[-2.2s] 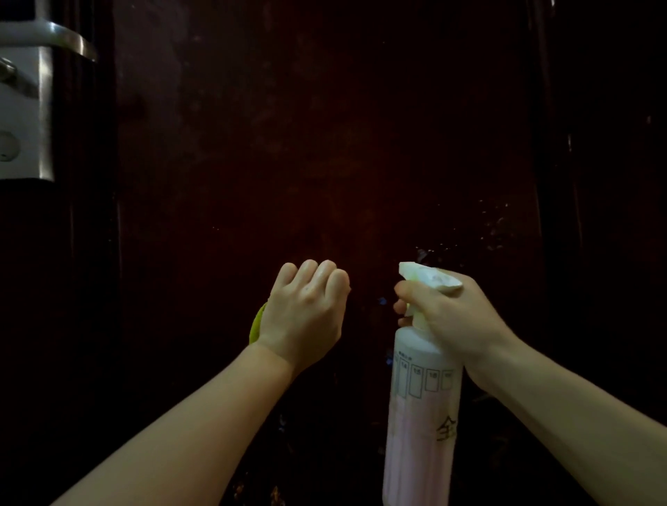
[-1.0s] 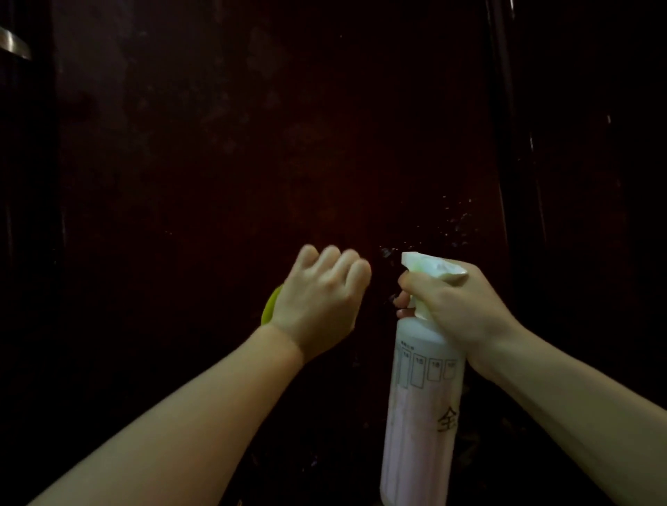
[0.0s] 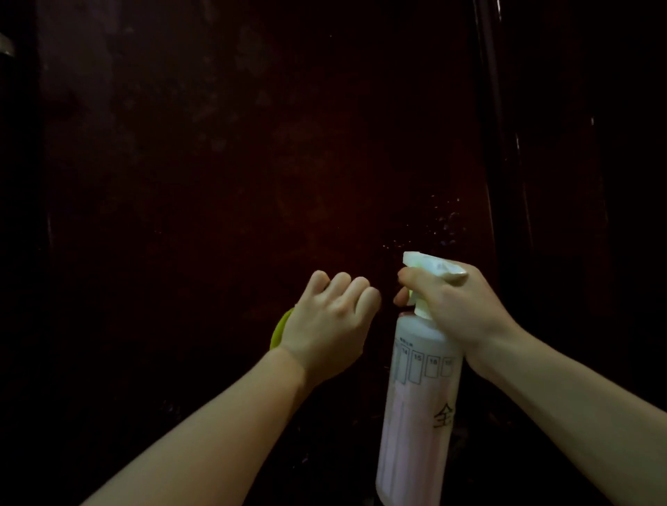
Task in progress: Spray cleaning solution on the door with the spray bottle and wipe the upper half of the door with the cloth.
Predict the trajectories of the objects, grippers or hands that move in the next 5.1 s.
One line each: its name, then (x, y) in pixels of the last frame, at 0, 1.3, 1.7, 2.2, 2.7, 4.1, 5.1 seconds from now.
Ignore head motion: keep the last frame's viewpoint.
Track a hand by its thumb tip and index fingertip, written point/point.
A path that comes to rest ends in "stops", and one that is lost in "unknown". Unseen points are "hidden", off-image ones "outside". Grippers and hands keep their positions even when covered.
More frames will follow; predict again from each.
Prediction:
spray bottle with pink liquid: (423, 380) (472, 373) (483, 363) (490, 348) (483, 350) (518, 361) (458, 429)
yellow-green cloth: (280, 328) (319, 260) (318, 254) (326, 230) (332, 230) (390, 194) (331, 310)
left hand: (364, 304)/(360, 304) (399, 237)/(399, 235) (393, 208)/(387, 214) (401, 183)/(394, 188) (412, 193)/(407, 194) (483, 194)/(482, 186) (372, 238)/(366, 244)
right hand: (395, 271)/(398, 286) (448, 266)/(445, 284) (458, 256)/(457, 280) (468, 239)/(467, 258) (461, 242)/(460, 259) (486, 255)/(486, 278) (420, 320)/(432, 336)

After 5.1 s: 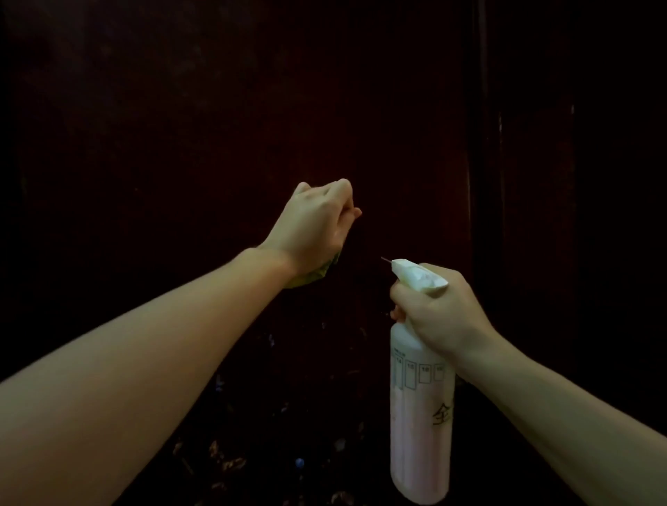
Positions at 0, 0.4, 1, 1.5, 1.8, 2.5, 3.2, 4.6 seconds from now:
spray bottle with pink liquid: (421, 381) (335, 438) outside (182, 502) outside (189, 491) (217, 496) (280, 493)
yellow-green cloth: (313, 274) (210, 346) (77, 410) (70, 410) (104, 381) (33, 395) (83, 389) (88, 363)
left hand: (355, 207)/(349, 213) (248, 262)/(243, 268) (52, 337)/(55, 347) (48, 339)/(44, 354) (95, 332)/(87, 343) (138, 325)/(126, 337) (187, 337)/(177, 348) (191, 305)/(180, 314)
right hand: (395, 286)/(405, 301) (294, 345)/(296, 343) (179, 399)/(192, 419) (157, 395)/(179, 402) (147, 408)/(156, 416) (179, 390)/(199, 407) (203, 394)/(223, 414) (251, 393)/(272, 410)

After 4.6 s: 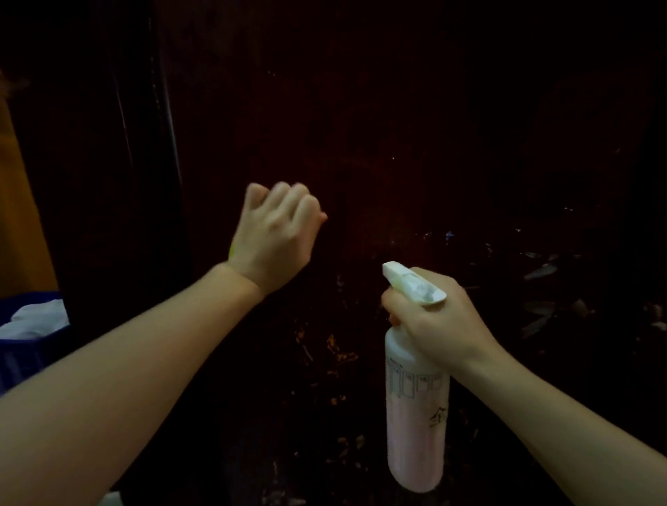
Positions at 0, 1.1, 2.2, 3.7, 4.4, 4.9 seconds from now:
spray bottle with pink liquid: (417, 380) (447, 359) (514, 372) (551, 367) (581, 382) (595, 394)
yellow-green cloth: (231, 250) (287, 223) (364, 263) (395, 258) (414, 249) (433, 214)
left hand: (317, 205)/(306, 214) (366, 171)/(357, 181) (448, 264)/(443, 267) (481, 267)/(480, 266) (507, 252)/(503, 250) (537, 185)/(519, 192)
right hand: (383, 292)/(402, 310) (425, 274)/(443, 292) (485, 287)/(490, 302) (540, 274)/(550, 297) (557, 289)/(562, 308) (558, 304)/(586, 327)

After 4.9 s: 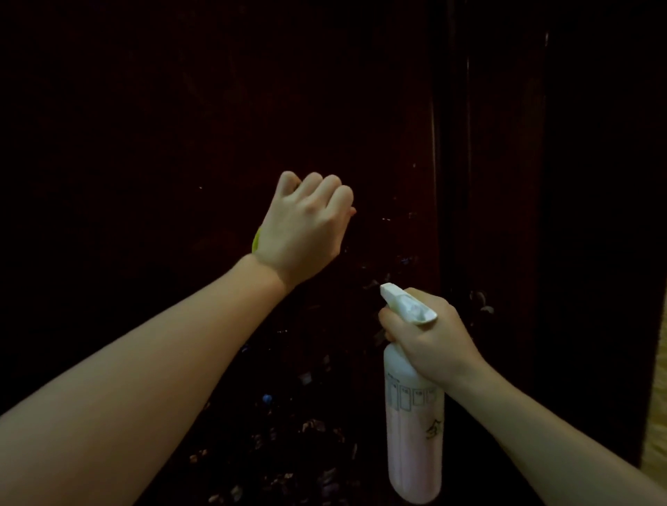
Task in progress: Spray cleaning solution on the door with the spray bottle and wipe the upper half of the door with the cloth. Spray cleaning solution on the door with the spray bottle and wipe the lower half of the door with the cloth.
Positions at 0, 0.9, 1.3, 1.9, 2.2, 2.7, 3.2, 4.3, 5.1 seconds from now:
spray bottle with pink liquid: (414, 394) (427, 361) (439, 373) (447, 366) (436, 353) (432, 414) (331, 453) outside outside
yellow-green cloth: (256, 241) (284, 205) (315, 263) (316, 259) (293, 216) (308, 289) (243, 336) (39, 487) (72, 459)
left hand: (347, 201)/(335, 209) (372, 161)/(362, 166) (394, 259)/(394, 261) (399, 245)/(398, 245) (378, 166)/(368, 173) (391, 294)/(387, 295) (228, 271)/(230, 284) outside (39, 450)/(23, 439)
right hand: (381, 311)/(405, 330) (401, 273)/(414, 291) (410, 287)/(424, 302) (426, 284)/(441, 301) (419, 267)/(432, 286) (403, 327)/(419, 347) (288, 377)/(297, 380) (145, 467)/(150, 497) (141, 480)/(151, 487)

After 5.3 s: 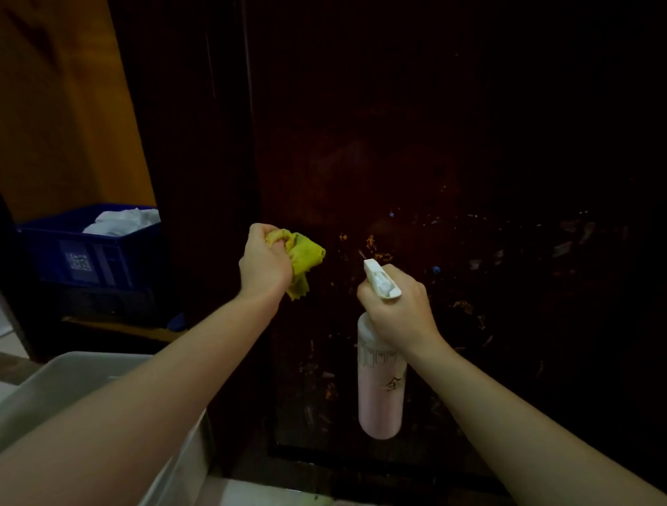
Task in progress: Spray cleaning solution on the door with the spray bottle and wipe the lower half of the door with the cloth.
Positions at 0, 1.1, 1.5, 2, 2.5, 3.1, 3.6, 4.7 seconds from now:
spray bottle with pink liquid: (381, 355) (367, 343) (384, 348) (385, 345) (384, 337) (362, 343) (359, 333) (363, 334)
yellow-green cloth: (298, 258) (306, 220) (304, 224) (314, 220) (328, 270) (325, 249) (307, 218) (326, 262)
left hand: (273, 234)/(278, 226) (290, 201)/(275, 212) (279, 201)/(267, 198) (308, 198)/(286, 195) (325, 248)/(324, 248) (319, 217)/(317, 213) (301, 187)/(289, 187) (325, 235)/(314, 231)
right hand: (362, 283)/(372, 298) (345, 271)/(360, 286) (369, 278)/(380, 296) (367, 275)/(381, 291) (368, 271)/(377, 287) (344, 274)/(355, 288) (340, 271)/(348, 276) (349, 269)/(361, 285)

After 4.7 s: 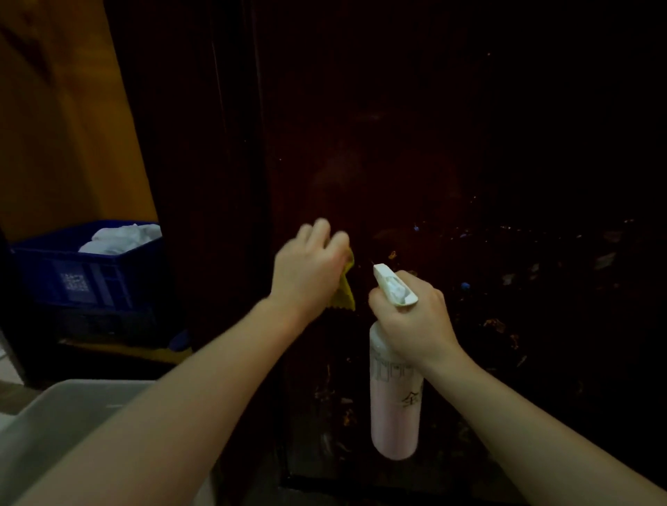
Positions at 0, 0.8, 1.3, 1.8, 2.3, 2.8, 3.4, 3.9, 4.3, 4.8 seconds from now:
spray bottle with pink liquid: (395, 365) (423, 367) (419, 370) (427, 362) (441, 344) (442, 376) (464, 381) (477, 348) (489, 345) (498, 338)
yellow-green cloth: (345, 282) (354, 282) (334, 282) (376, 295) (362, 241) (368, 243) (403, 318) (412, 232) (413, 260) (453, 206)
left hand: (343, 252)/(331, 248) (356, 253)/(343, 249) (344, 256)/(333, 247) (381, 262)/(372, 262) (364, 208)/(347, 203) (372, 213)/(354, 207) (410, 288)/(400, 289) (417, 194)/(398, 193) (419, 227)/(402, 227) (451, 169)/(434, 169)
right hand: (373, 290)/(390, 309) (397, 289)/(409, 306) (394, 297)/(404, 307) (401, 294)/(411, 302) (415, 269)/(426, 281) (406, 299)/(422, 315) (433, 307)/(448, 323) (457, 269)/(476, 289) (468, 265)/(487, 287) (487, 255)/(499, 279)

